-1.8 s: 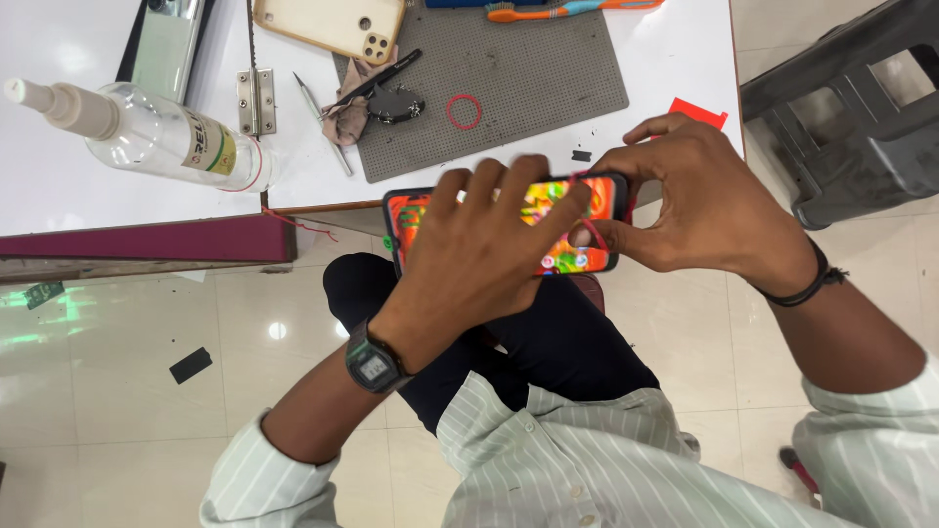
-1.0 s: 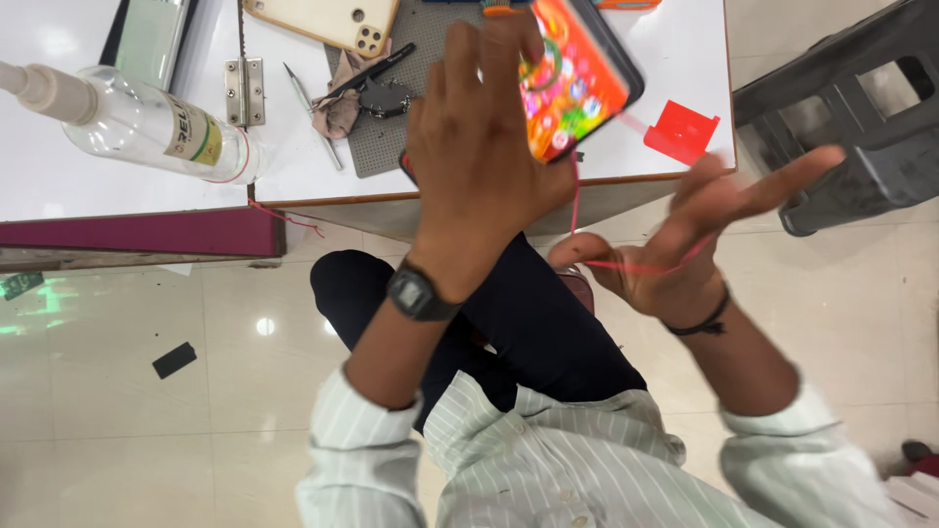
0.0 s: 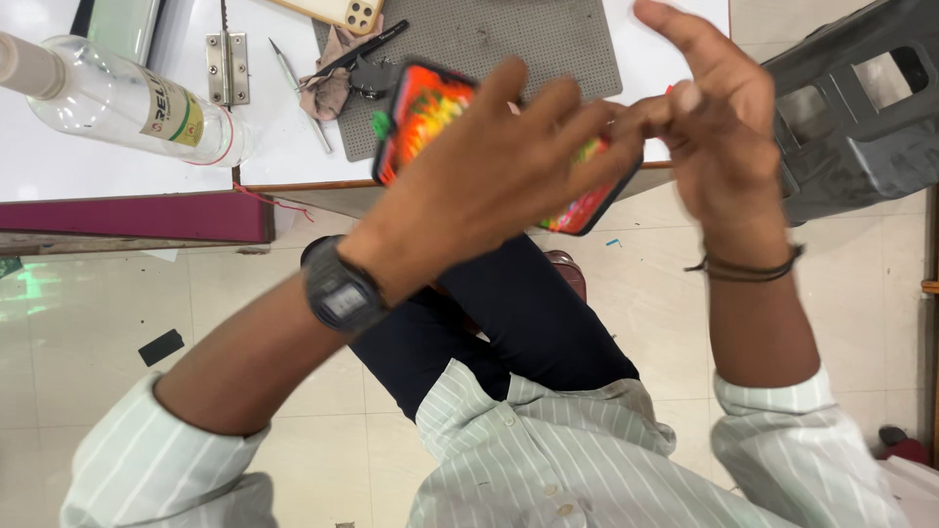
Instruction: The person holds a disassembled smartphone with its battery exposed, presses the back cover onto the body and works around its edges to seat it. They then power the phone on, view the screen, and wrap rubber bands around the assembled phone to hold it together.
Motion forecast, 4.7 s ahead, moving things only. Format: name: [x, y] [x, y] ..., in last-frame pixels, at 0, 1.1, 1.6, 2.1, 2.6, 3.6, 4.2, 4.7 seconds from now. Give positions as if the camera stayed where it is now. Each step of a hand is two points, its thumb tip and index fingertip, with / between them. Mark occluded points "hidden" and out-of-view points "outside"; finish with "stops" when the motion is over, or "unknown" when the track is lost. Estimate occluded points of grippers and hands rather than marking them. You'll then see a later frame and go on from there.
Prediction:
black smartphone with green-lettered screen film: [506, 147] [517, 228] [504, 204] [488, 216] [443, 226] [434, 274] [437, 306] [441, 303]
red rubber band: [646, 111] [597, 240] [573, 199] [573, 192] [428, 168] hidden hidden hidden
left hand: [556, 154]/[614, 123] [520, 252]/[592, 162] [538, 249]/[546, 122] [535, 244]/[535, 137] [489, 223]/[397, 152] [441, 304]/[405, 233] [458, 313]/[412, 274] [462, 315]/[415, 269]
right hand: [638, 111]/[629, 78] [643, 124]/[603, 183] [566, 252]/[655, 209] [564, 246]/[635, 249] [490, 317]/[491, 245] outside outside outside

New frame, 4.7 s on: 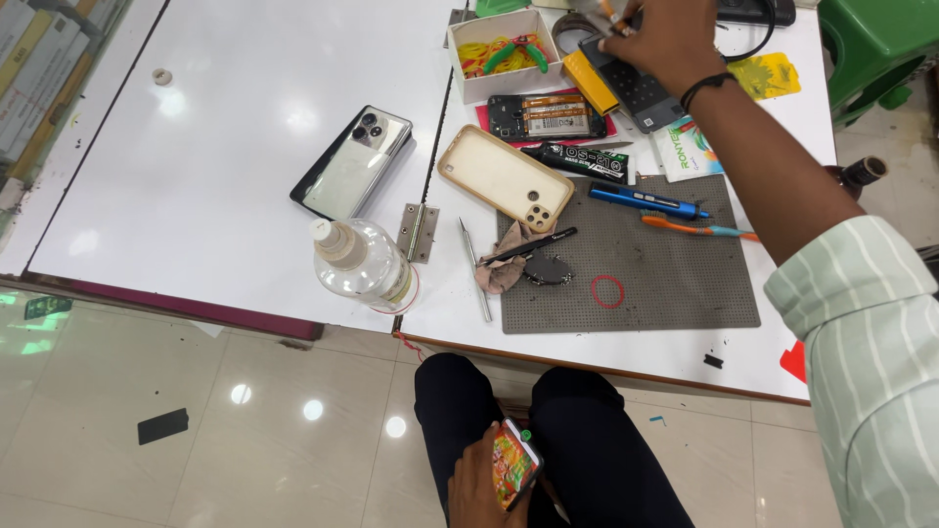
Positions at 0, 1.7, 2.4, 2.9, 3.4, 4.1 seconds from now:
black smartphone with green-lettered screen film: [511, 466] [501, 464] [519, 457] [484, 449] [492, 493] outside
red rubber band: [607, 290] [607, 290] [607, 290] [607, 290] [607, 297] [686, 516]
left hand: [529, 486]/[490, 422] [505, 467]/[478, 426] [509, 455]/[482, 423] [501, 475]/[465, 413] [515, 503]/[473, 452] outside/[670, 504]

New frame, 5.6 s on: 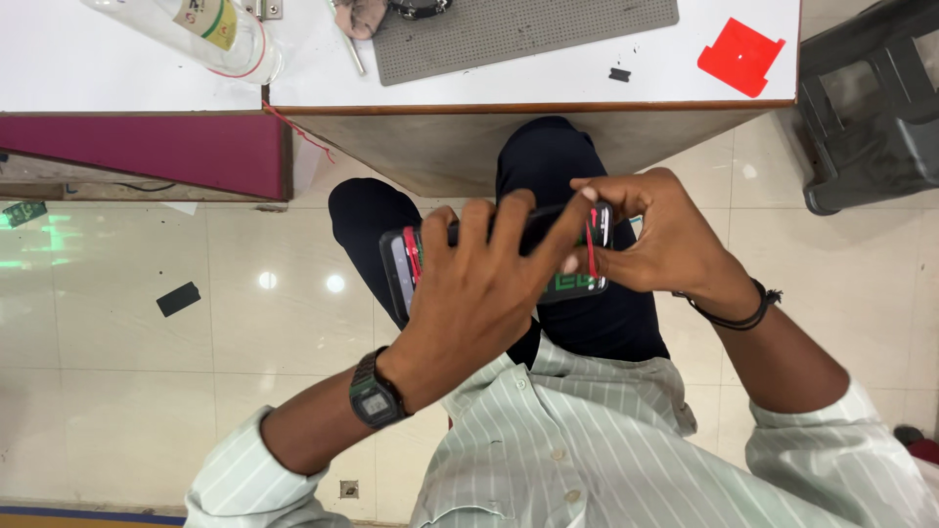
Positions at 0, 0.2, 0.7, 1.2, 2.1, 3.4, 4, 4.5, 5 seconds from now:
black smartphone with green-lettered screen film: [499, 261] [499, 249] [566, 233] [548, 229] [553, 241] [548, 244] [587, 155] [571, 218] [553, 236]
red rubber band: [411, 255] [411, 243] hidden hidden hidden hidden hidden [473, 196] [462, 196]
red rubber band: [591, 246] [591, 239] [603, 212] [580, 212] [588, 216] [584, 268] [627, 246] [686, 223] [629, 236]
left hand: [523, 250]/[579, 191] [516, 248]/[577, 168] [575, 283]/[571, 160] [573, 279]/[551, 164] [570, 287]/[557, 177] [548, 288]/[548, 202] [597, 192]/[550, 118] [561, 238]/[595, 166] [523, 241]/[584, 184]
right hand: [567, 270]/[574, 233] [569, 272]/[571, 253] [604, 245]/[600, 249] [582, 246]/[576, 245] [607, 249]/[590, 259] [623, 339]/[603, 360] [566, 318]/[676, 279] [657, 221]/[643, 184] [645, 229]/[653, 197]

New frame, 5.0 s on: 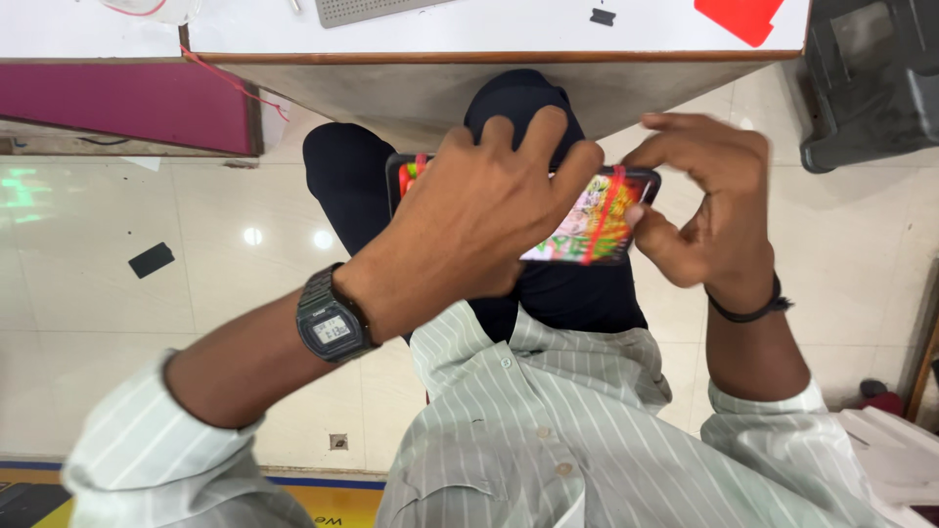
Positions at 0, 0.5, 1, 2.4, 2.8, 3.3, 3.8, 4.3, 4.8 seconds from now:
black smartphone with green-lettered screen film: [524, 210] [540, 248] [532, 277] [543, 239] [540, 234] [535, 221] [533, 228] [549, 231] [547, 241]
red rubber band: [421, 164] [408, 221] [416, 243] hidden hidden hidden [553, 300] [544, 307] [561, 321]
red rubber band: [605, 214] [611, 245] [609, 287] [581, 212] [578, 206] [560, 177] [542, 167] [550, 176] [537, 178]
left hand: [492, 213]/[558, 151] [531, 290]/[566, 186] [527, 301]/[562, 227] [554, 281]/[525, 169] [551, 282]/[514, 168] [587, 295]/[495, 155] [562, 243]/[483, 167] [497, 239]/[484, 177] [477, 194]/[484, 147]
right hand: [624, 204]/[636, 165] [580, 310]/[653, 166] [583, 348]/[616, 238] [598, 261]/[679, 239] [607, 245]/[667, 253] [646, 220]/[636, 158] [590, 225]/[535, 212] [610, 218]/[525, 209] [617, 215]/[508, 219]

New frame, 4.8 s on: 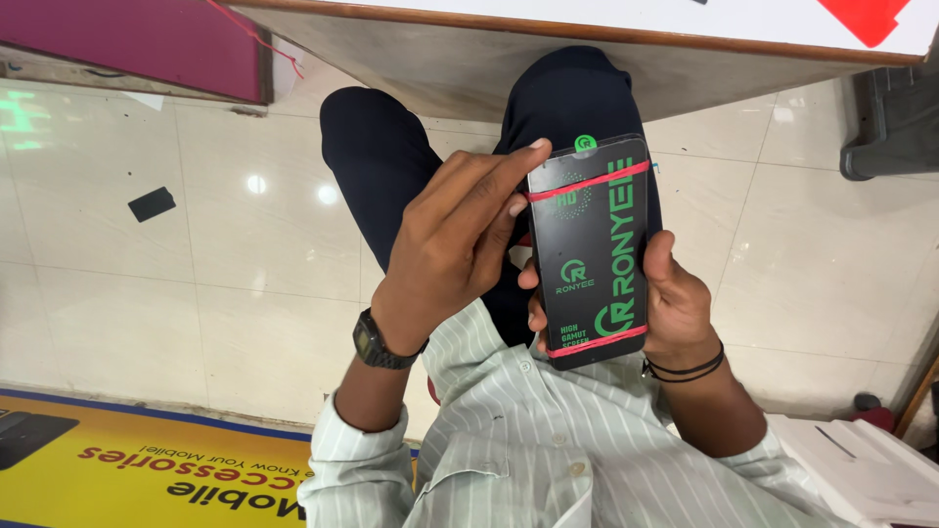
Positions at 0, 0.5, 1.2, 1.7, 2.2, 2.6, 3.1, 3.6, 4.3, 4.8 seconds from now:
black smartphone with green-lettered screen film: [591, 252] [599, 244] [761, 108] [724, 125] [689, 146] [653, 141] [636, 134] [550, 58] [530, 79] [529, 75]
red rubber band: [597, 342] [598, 328] [693, 263] [687, 273] [669, 297] [634, 287] [612, 279] [570, 164] [545, 143] [529, 130]
red rubber band: [588, 182] [598, 183] hidden hidden [707, 8] outside outside outside [532, 22] [531, 17]
left hand: [520, 193]/[539, 145] [524, 184]/[545, 135] [696, 508]/[715, 487] [612, 463]/[611, 435] [576, 396]/[552, 360] [578, 340]/[551, 311] [549, 331]/[532, 247] [523, 105]/[592, 41] [518, 134]/[573, 40] [509, 140]/[573, 42]
right hand: [671, 231]/[545, 218] [693, 231]/[561, 210] outside/[735, 96] [895, 73]/[689, 61] [823, 98]/[648, 101] [821, 101]/[611, 127] [752, 110]/[594, 118] [572, 54]/outside outside outside

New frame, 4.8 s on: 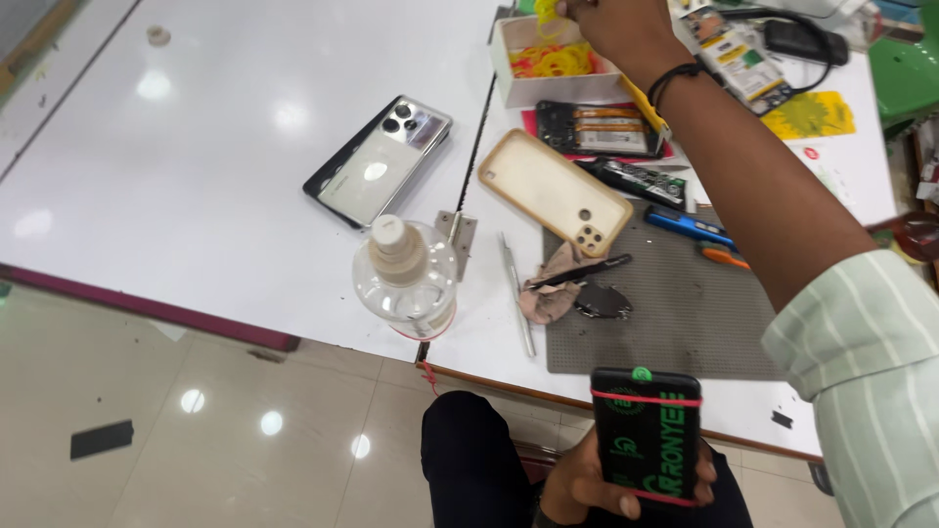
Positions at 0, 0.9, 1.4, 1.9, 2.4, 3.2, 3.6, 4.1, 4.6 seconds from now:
black smartphone with green-lettered screen film: [647, 444] [623, 437] [623, 437] [633, 442] [629, 441] [629, 442] [630, 445] [633, 444] [651, 456]
red rubber band: [653, 496] [645, 510] [645, 512] [655, 517] [650, 518] [650, 519] [652, 522] [654, 520] outside
red rubber band: [646, 399] [613, 383] [611, 381] [624, 385] [619, 386] [621, 386] [622, 389] [626, 387] [633, 395]
bunch of yellow rubber bands: [549, 12] [686, 235] [664, 245] [664, 269] [673, 274] stops
yellow rubber band: hidden hidden hidden hidden [704, 277] [689, 307] [700, 295] [725, 292] [755, 388]
left hand: [638, 505]/[680, 423] [617, 511]/[651, 415] [612, 511]/[649, 410] [621, 516]/[658, 410] [614, 517]/[654, 410] [613, 517]/[652, 409] [618, 522]/[656, 411] [617, 519]/[659, 416] outside/[688, 417]
right hand: [571, 0]/outside [680, 211]/[681, 238] [660, 248]/[656, 233] [667, 253]/[666, 234] [718, 240]/[707, 225] [699, 325]/[695, 307] [698, 283]/[712, 288] [731, 276]/[731, 267] [782, 377]/[759, 356]

